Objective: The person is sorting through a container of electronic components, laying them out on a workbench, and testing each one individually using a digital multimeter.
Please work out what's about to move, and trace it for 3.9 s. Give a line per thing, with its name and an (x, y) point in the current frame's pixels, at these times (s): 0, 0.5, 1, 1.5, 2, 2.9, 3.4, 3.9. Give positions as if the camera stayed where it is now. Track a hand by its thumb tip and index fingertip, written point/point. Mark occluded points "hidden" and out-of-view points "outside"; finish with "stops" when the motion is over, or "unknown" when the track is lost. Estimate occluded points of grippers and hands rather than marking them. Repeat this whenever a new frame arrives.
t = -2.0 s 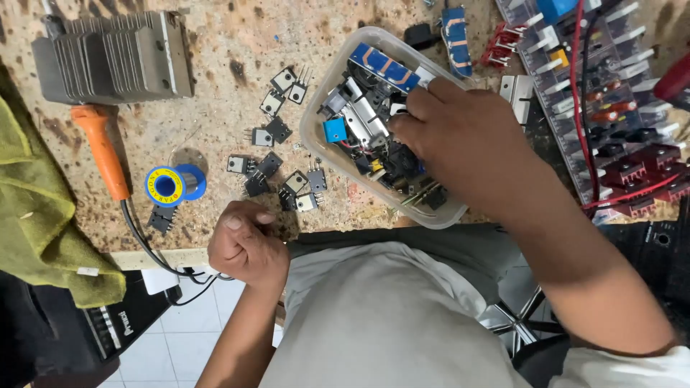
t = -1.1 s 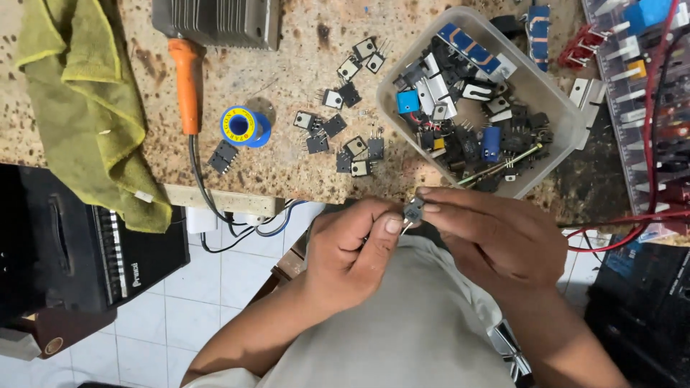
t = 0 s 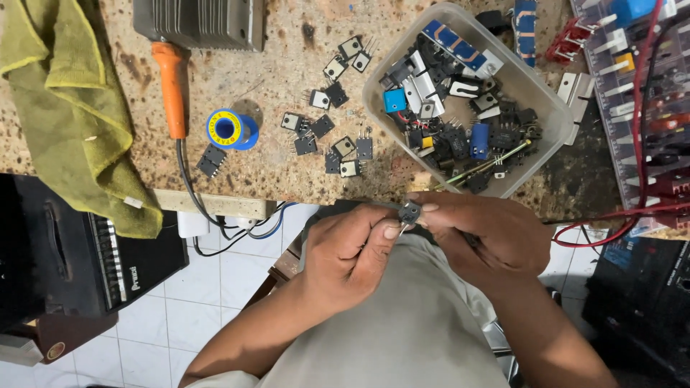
blue circuit board with copper traces: (456, 45) (456, 45) (456, 45) (456, 45) (463, 35) (465, 28) hidden hidden
left hand: (390, 225)/(395, 225) (330, 186)/(348, 196) (283, 154)/(303, 157) (284, 158)/(301, 160) (284, 160)/(301, 160) (286, 166)/(303, 165) (288, 172)/(302, 173) (288, 170)/(305, 170)
right hand: (436, 217)/(427, 216) (538, 178)/(506, 158) (454, 132)/(481, 77) (494, 96)/(496, 71) (474, 109)/(491, 68) (509, 61)/(463, 7) (504, 74)/(472, 72) (511, 66)/(494, 82)

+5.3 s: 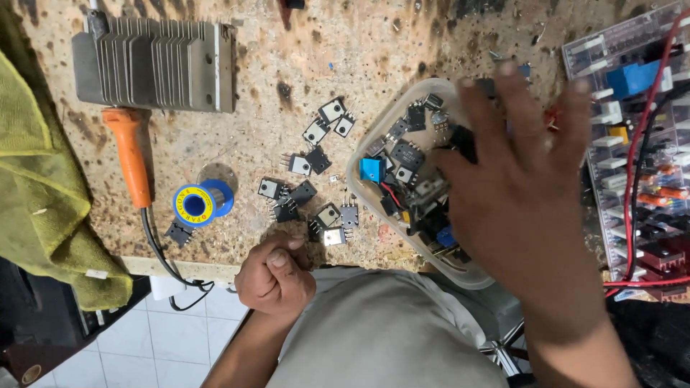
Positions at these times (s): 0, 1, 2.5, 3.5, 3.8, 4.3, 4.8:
black power transistor: hidden hidden hidden hidden hidden (478, 180) (319, 262)
light blue square component: (372, 169) (413, 133) (405, 117) stops
small silver heat sink: (428, 191) (439, 178) stops
left hand: (273, 257)/(291, 244) (274, 256)/(291, 240) (279, 257)/(295, 245) (277, 258)/(293, 242) (279, 258)/(293, 240) (261, 258)/(283, 244) (190, 264)/(224, 252)
right hand: (465, 156)/(445, 170) (433, 202)/(405, 185) (429, 220)/(387, 178) (411, 213)/(402, 193) (402, 206)/(412, 199) (479, 182)/(472, 172) (316, 288)/(309, 260)

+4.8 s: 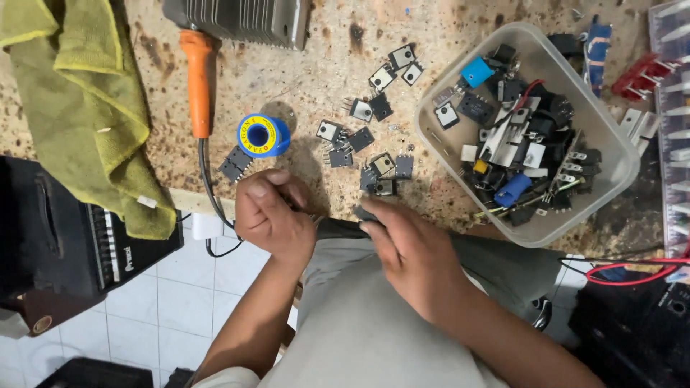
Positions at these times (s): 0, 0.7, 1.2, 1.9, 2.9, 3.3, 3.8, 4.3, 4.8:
black power transistor: (367, 213) (347, 180) stops
small black transistor: hidden hidden hidden hidden hidden (542, 167) (528, 183) (525, 181) (521, 180)
small silver heat sink: (507, 138) (485, 150) (490, 137) (479, 116) (475, 92) stops
blue cylindrical capacitor: (512, 190) (512, 190) (512, 190) (505, 160) (500, 136) stops
left hand: (255, 186)/(285, 183) (267, 177)/(292, 175) (275, 174)/(296, 172) (283, 173)/(300, 168) (282, 175)/(301, 173) (281, 176)/(299, 174) (284, 177)/(305, 174) stops
right hand: (368, 232)/(365, 202) (469, 163)/(498, 132) (497, 172)/(535, 116) (508, 142)/(558, 98) (506, 166)/(539, 170) (548, 182)/(545, 142) (542, 194)/(525, 158) (537, 191)/(522, 156) (531, 192)/(518, 155)

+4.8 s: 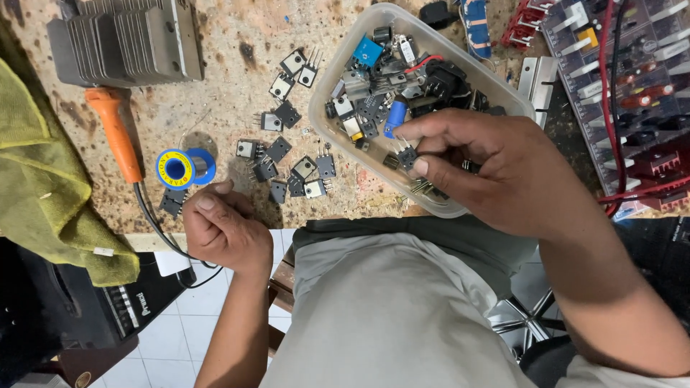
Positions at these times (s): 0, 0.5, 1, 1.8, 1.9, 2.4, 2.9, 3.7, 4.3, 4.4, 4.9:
long narrow circuit board with jacks: hidden hidden hidden hidden hidden hidden hidden (454, 110) (455, 104) (454, 109) (441, 120)
left hand: (199, 203)/(226, 195) (202, 203)/(226, 197) (204, 204)/(228, 195) (204, 200)/(228, 187) (204, 200)/(228, 186) (209, 199)/(230, 186) (207, 200)/(230, 187) (208, 199)/(231, 186) (212, 194)/(234, 182) stops
right hand: (420, 165)/(398, 133) (419, 162)/(400, 131) (422, 156)/(401, 128) (444, 128)/(474, 139) (438, 144)/(462, 144) (443, 145)/(445, 153) (424, 120)/(403, 117) (511, 138)/(475, 137) (497, 129)/(472, 152) (491, 136)/(477, 135) (453, 135)/(464, 154)

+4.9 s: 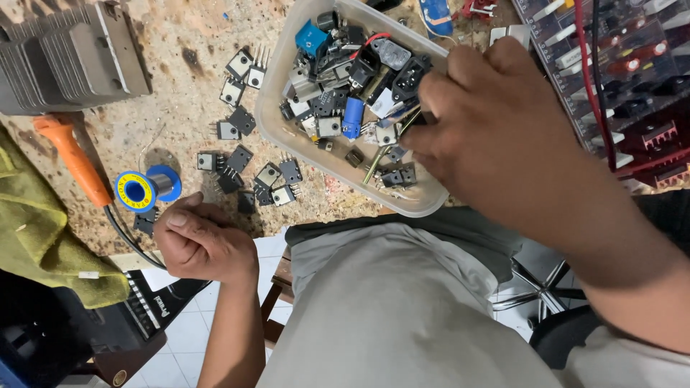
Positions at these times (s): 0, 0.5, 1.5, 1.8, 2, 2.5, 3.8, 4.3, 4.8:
dark grey transistor: hidden hidden hidden hidden hidden (483, 210) (349, 258) (314, 256) (312, 251)
bunch of power transistors: hidden hidden (249, 259) (270, 245) (267, 251) (262, 270) (254, 287) (238, 308) (235, 304)
left hand: (172, 221)/(199, 204) (171, 221)/(199, 204) (223, 220)/(252, 235) (236, 229)/(271, 187) (249, 250)/(266, 189) (241, 252)/(254, 199) (220, 275)/(254, 197) (202, 307)/(233, 213) (199, 295)/(230, 212)
right hand: (418, 129)/(432, 148) (442, 126)/(438, 159) (573, 172)/(580, 172) (558, 173)/(578, 141) (523, 174)/(519, 178) (466, 217)/(490, 179) (352, 274)/(349, 221) (319, 281)/(315, 222) (318, 276)/(313, 218)

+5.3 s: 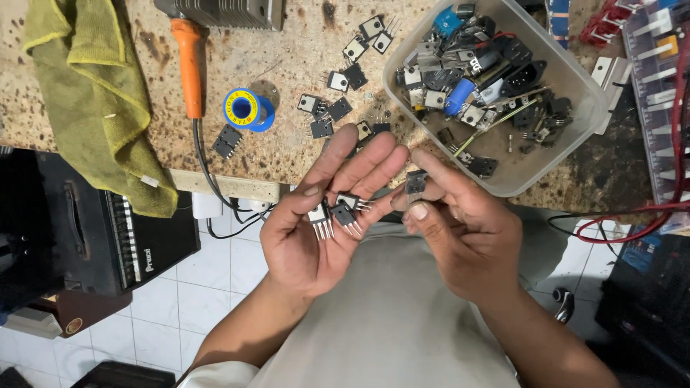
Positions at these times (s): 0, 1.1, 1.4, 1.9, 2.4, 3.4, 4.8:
long narrow circuit board with jacks: (513, 100) (513, 100) (513, 100) (513, 100) (513, 100) (499, 139) hidden
left hand: (317, 189)/(353, 132) (296, 161)/(314, 161) (294, 167)/(313, 165) (296, 167)/(312, 166) (295, 165)/(313, 165) (297, 165)/(315, 163) (296, 164)/(315, 159)
right hand: (417, 204)/(425, 155) (514, 167)/(534, 123) (646, 181)/(599, 189) (585, 145)/(575, 124) (626, 124)/(588, 120) (572, 136)/(532, 144) (484, 109)/(462, 51)

